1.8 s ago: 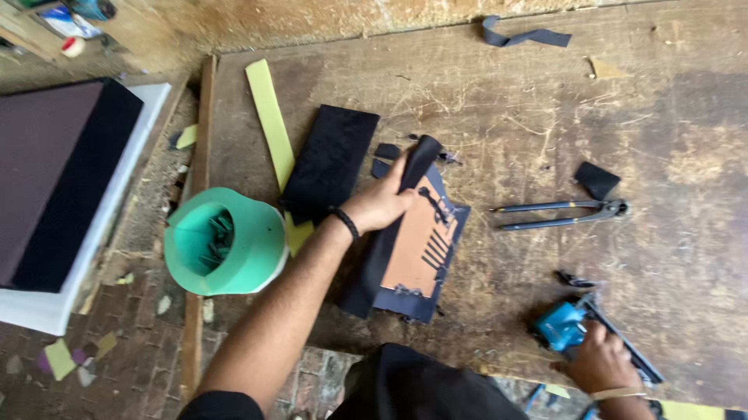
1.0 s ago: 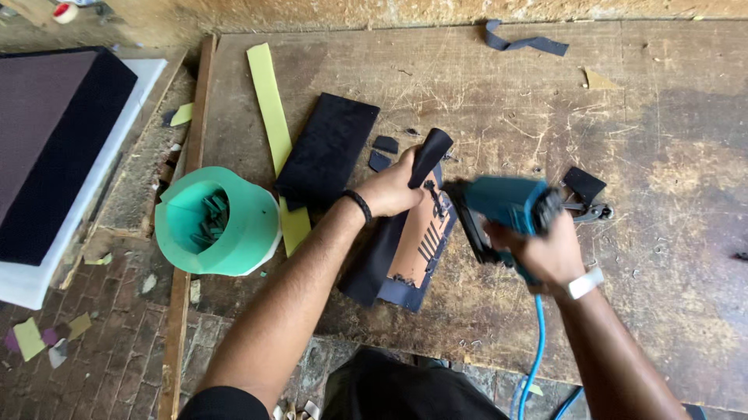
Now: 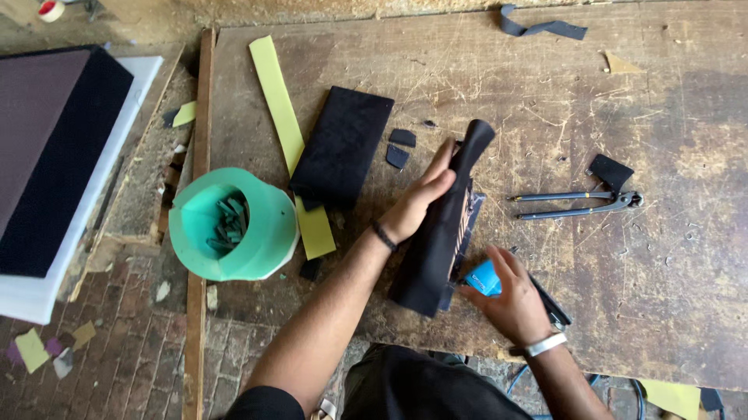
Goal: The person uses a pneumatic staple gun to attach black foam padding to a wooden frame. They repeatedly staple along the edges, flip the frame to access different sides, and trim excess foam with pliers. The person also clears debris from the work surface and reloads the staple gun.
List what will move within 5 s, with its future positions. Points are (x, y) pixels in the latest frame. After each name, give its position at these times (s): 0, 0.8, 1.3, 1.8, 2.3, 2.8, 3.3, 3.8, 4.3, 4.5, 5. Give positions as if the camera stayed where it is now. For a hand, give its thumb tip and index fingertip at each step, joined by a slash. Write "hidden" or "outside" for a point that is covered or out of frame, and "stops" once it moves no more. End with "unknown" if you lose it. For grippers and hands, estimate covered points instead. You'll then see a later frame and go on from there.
wooden panel wrapped in black fabric: (444, 228) (450, 219) (472, 224) (478, 221) (460, 233) (464, 237) (458, 230) (514, 244) (439, 230) (448, 209) (441, 232)
blue pneumatic staple gun: (505, 292) (509, 296) (549, 281) (543, 298) (538, 271) (543, 254) (537, 248) (560, 311) stops
left hand: (444, 177)/(446, 138) (435, 268)/(416, 222) (445, 276)/(427, 217) (458, 281)/(430, 209) (449, 222)/(446, 165) (447, 238)/(453, 166) (452, 263)/(432, 169) (503, 256)/(495, 208) (381, 159)/(406, 139) (398, 202)/(416, 154) (393, 193)/(397, 186)
right hand: (469, 298)/(491, 247) (483, 293)/(496, 265) (535, 305)/(544, 273) (522, 313)/(518, 285) (524, 284)/(529, 270) (526, 266)/(524, 244) (522, 269)/(533, 259) (566, 259)/(547, 247) (490, 315)/(458, 284) (478, 274)/(469, 245) (487, 196)/(485, 190)

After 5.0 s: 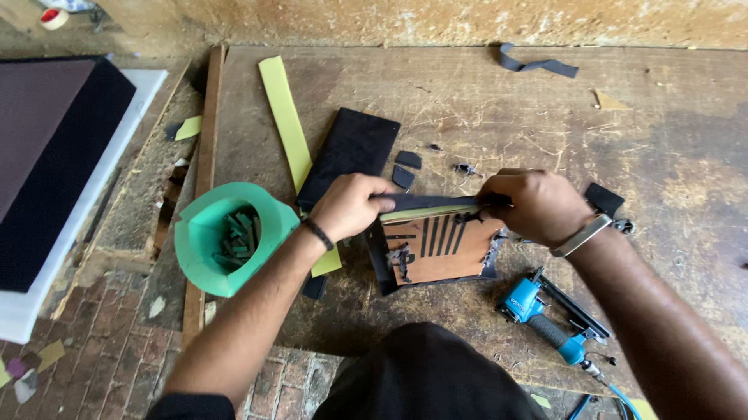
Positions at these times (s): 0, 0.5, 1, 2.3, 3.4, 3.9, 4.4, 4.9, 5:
wooden panel wrapped in black fabric: (438, 239) (446, 250) (449, 252) (446, 260) (463, 224) (463, 222) (449, 213) stops
blue pneumatic staple gun: (547, 315) (547, 315) (547, 315) (538, 306) (549, 236) (543, 229) (508, 265) (508, 287) (508, 287)
left hand: (393, 202)/(396, 195) (411, 261)/(409, 229) (417, 248)/(403, 238) (469, 241)/(491, 201) (468, 207)/(501, 156) (467, 205)/(503, 153) (453, 189)/(452, 151) (432, 189)/(452, 174) (431, 193)/(446, 173)
right hand: (482, 206)/(480, 201) (499, 210)/(497, 217) (483, 245)/(491, 237) (518, 325)/(547, 294) (530, 253)/(542, 230) (522, 243)/(535, 217) (495, 287)/(516, 262) (414, 265)/(437, 227) (415, 262)/(429, 238)

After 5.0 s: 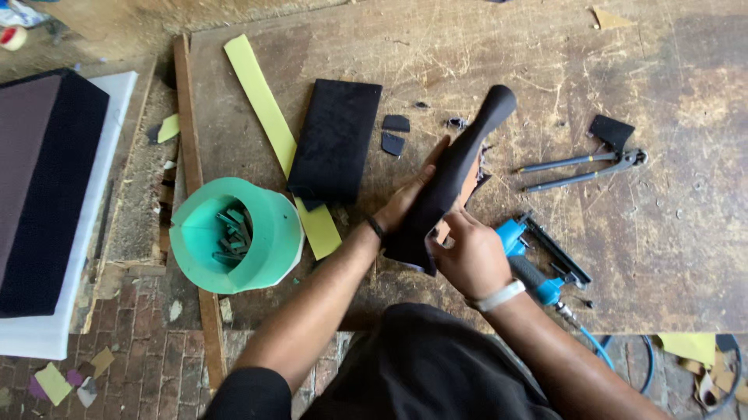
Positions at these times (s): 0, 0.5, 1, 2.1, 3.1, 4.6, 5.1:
wooden panel wrapped in black fabric: (453, 177) (437, 164) (442, 174) (456, 180) (452, 191) (438, 190) (409, 250)
blue pneumatic staple gun: (532, 257) (532, 257) (530, 248) (467, 248) (529, 207) (515, 239) (536, 281)
left hand: (434, 165)/(447, 137) (415, 214)/(402, 155) (416, 215)/(409, 156) (415, 221)/(414, 148) (453, 182)/(474, 119) (423, 175)/(423, 139) (342, 216)/(359, 219)
right hand: (427, 242)/(439, 215) (410, 228)/(425, 179) (509, 269)/(535, 244) (461, 277)/(467, 265) (513, 237)/(525, 199) (508, 265)/(521, 249) (504, 278)/(511, 258)

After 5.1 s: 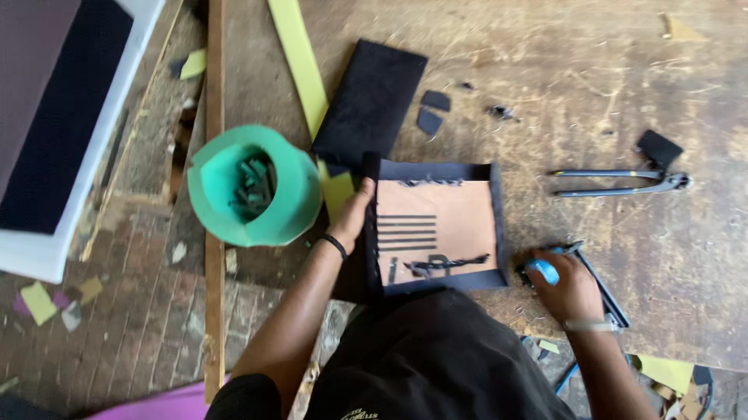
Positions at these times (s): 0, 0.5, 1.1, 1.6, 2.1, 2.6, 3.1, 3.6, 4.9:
wooden panel wrapped in black fabric: (432, 229) (443, 229) (431, 233) (442, 239) (433, 217) (442, 193) (446, 187) (449, 190) (449, 215)
blue pneumatic staple gun: (563, 280) (548, 271) (548, 271) (548, 271) (548, 271) (510, 278) (394, 258) (441, 255) (514, 240)
left hand: (369, 183)/(383, 188) (368, 214)/(388, 220) (372, 228)/(375, 219) (370, 229)/(386, 232) (375, 233)/(382, 225) (386, 235)/(382, 197) (384, 237)/(385, 193) (387, 240)/(387, 193) (512, 169)/(511, 184)
right hand: (527, 271)/(537, 252) (394, 202)/(380, 178) (373, 220)/(367, 214) (377, 247)/(373, 246) (545, 310)/(586, 287) (497, 299)/(523, 290) (402, 284)/(412, 278) (435, 275)/(455, 269) (502, 182)/(500, 202)

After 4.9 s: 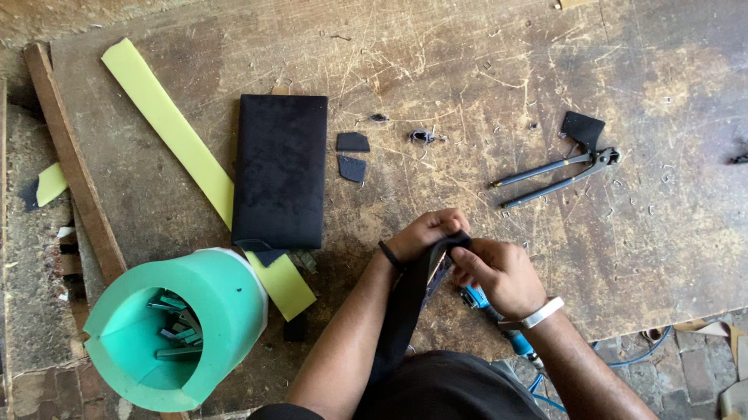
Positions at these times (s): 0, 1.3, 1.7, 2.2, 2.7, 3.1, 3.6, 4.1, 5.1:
wooden panel wrapped in black fabric: (415, 297) (400, 296) (408, 298) (430, 323) (437, 314) (409, 298) (414, 288) stops
blue pneumatic staple gun: (493, 313) (500, 300) (511, 303) (510, 327) (510, 327) (510, 327) (522, 298) (507, 269) (490, 253)
left hand: (462, 224)/(464, 236) (422, 228)/(414, 214) (433, 232)/(421, 214) (476, 248)/(487, 242) (485, 253)/(484, 255) (441, 225)/(443, 222) (441, 232)/(433, 210) (438, 231)/(421, 207) (435, 241)/(420, 208)
right hand: (458, 250)/(462, 266) (481, 295)/(495, 282) (489, 310)/(510, 276) (477, 257)/(487, 279) (483, 266)/(476, 281) (440, 233)/(433, 249) (497, 320)/(524, 291) (490, 287)/(493, 270) (481, 275)/(479, 253)

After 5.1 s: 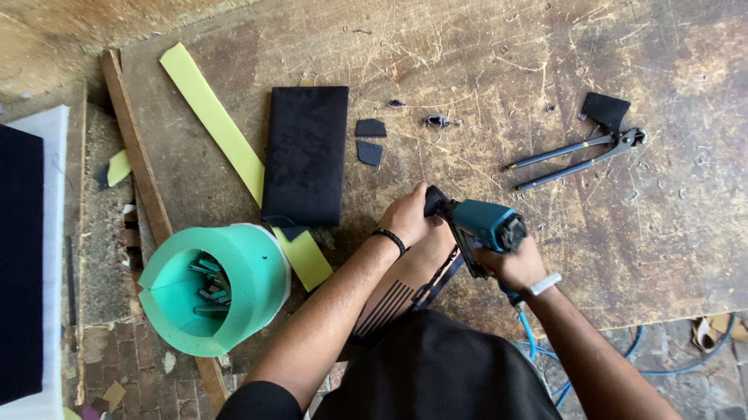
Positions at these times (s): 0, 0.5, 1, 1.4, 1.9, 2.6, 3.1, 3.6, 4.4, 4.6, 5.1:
wooden panel wrapped in black fabric: (418, 266) (396, 235) (397, 268) (406, 276) (388, 295) (392, 306) (401, 270) (407, 228) (411, 220) (410, 231) (433, 281)
blue pneumatic staple gun: (483, 230) (522, 241) (552, 272) (552, 272) (552, 272) (552, 272) (565, 277) (422, 303) (400, 292) (466, 266) (521, 264)
left hand: (438, 221)/(425, 190) (363, 196)/(355, 173) (324, 280)/(346, 269) (342, 288)/(356, 275) (328, 296)/(343, 282) (339, 300)/(360, 293) (355, 299)/(357, 263) (366, 277)/(357, 235) (371, 272)/(358, 228) (368, 288)/(352, 242) (385, 278)/(406, 257)
right hand: (478, 254)/(479, 233) (511, 266)/(538, 238) (424, 253)/(420, 225) (349, 264)/(342, 245) (327, 282)/(322, 280) (338, 320)/(326, 320) (549, 304)/(596, 272) (419, 337)/(427, 319) (402, 329)/(410, 307) (459, 302)/(472, 290) (505, 258)/(523, 238)

